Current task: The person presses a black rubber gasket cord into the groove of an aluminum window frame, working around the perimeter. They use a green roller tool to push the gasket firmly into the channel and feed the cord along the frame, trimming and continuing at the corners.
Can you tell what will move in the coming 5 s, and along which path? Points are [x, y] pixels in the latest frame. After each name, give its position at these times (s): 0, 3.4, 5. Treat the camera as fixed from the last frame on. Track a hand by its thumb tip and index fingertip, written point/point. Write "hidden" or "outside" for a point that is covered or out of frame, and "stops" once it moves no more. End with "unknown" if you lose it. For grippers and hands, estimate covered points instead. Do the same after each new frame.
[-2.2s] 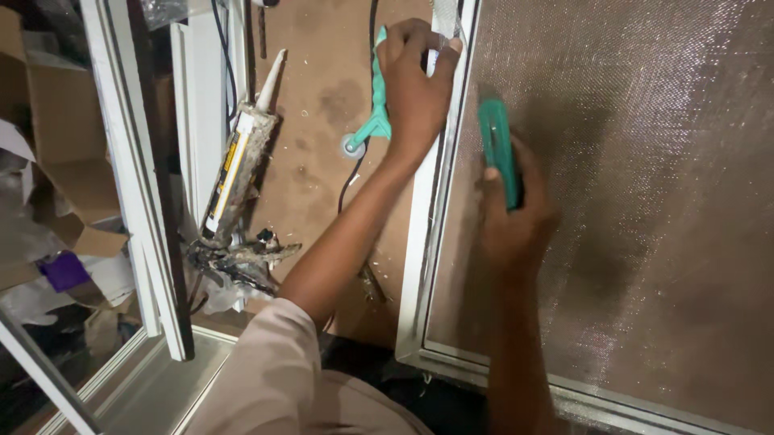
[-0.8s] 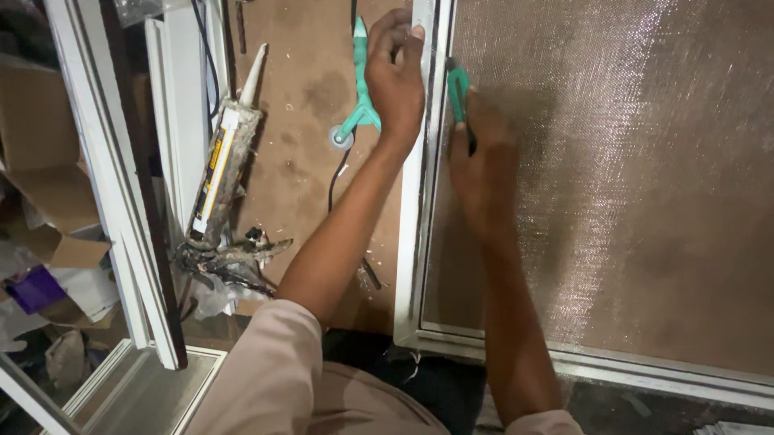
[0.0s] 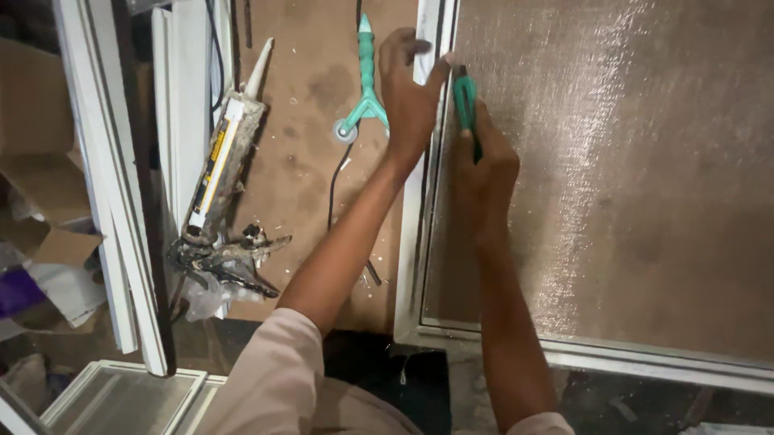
green utility knife: [466, 106] [487, 412] [435, 317]
left hand: [439, 55]/[421, 38] [433, 153]/[418, 159] [427, 226]/[410, 205]
right hand: [468, 134]/[482, 99] [473, 422]/[501, 401] [436, 343]/[442, 315]

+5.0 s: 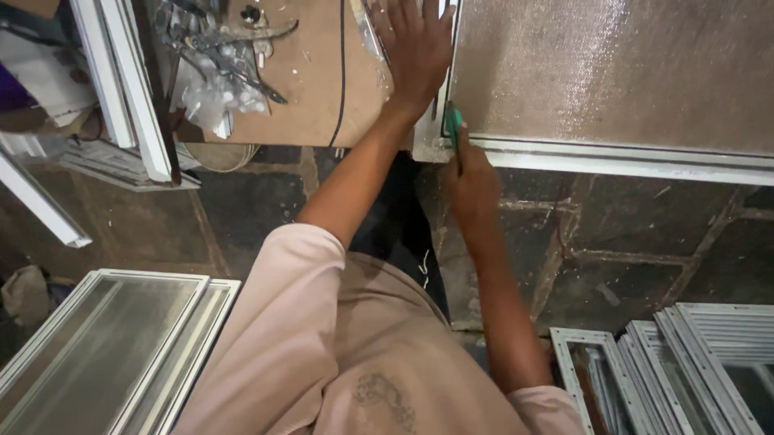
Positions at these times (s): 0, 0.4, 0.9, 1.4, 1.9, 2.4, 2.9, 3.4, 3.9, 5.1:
green utility knife: [455, 126] [447, 142] [443, 150] [506, 257] [476, 195] [444, 150] [447, 148] [444, 147] [468, 209] [442, 163]
strip of mesh offcut: hidden hidden hidden hidden [412, 96] [417, 102] [422, 103] [421, 102] [386, 77] [312, 6]
right hand: [454, 156]/[463, 121] [444, 171]/[454, 140] [441, 186]/[450, 153] [491, 281]/[501, 267] [472, 213]/[490, 192] [438, 178]/[451, 153] [437, 178]/[453, 153] [436, 174]/[450, 150] [457, 225]/[477, 205] [434, 190]/[449, 168]

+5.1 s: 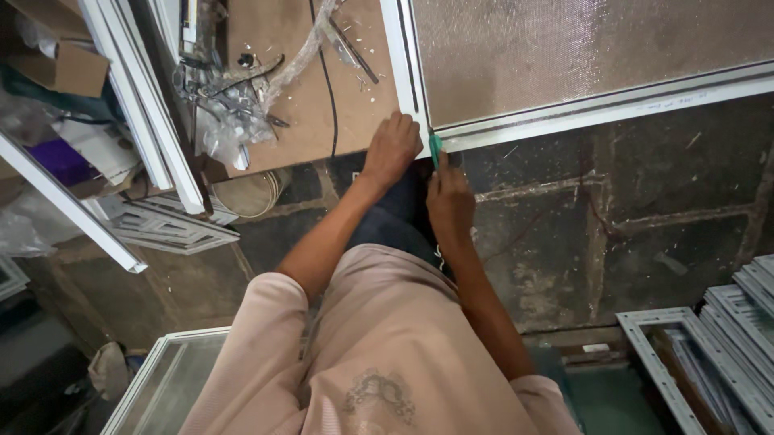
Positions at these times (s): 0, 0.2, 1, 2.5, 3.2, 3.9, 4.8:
green utility knife: [435, 149] [435, 150] [437, 152] [476, 17] outside outside outside
left hand: [416, 139]/[414, 135] [417, 140]/[415, 132] [421, 138]/[422, 131] outside outside outside outside
right hand: [435, 175]/[443, 151] [435, 178]/[443, 153] [436, 183]/[438, 151] [467, 33]/[489, 9] outside [419, 4]/outside outside

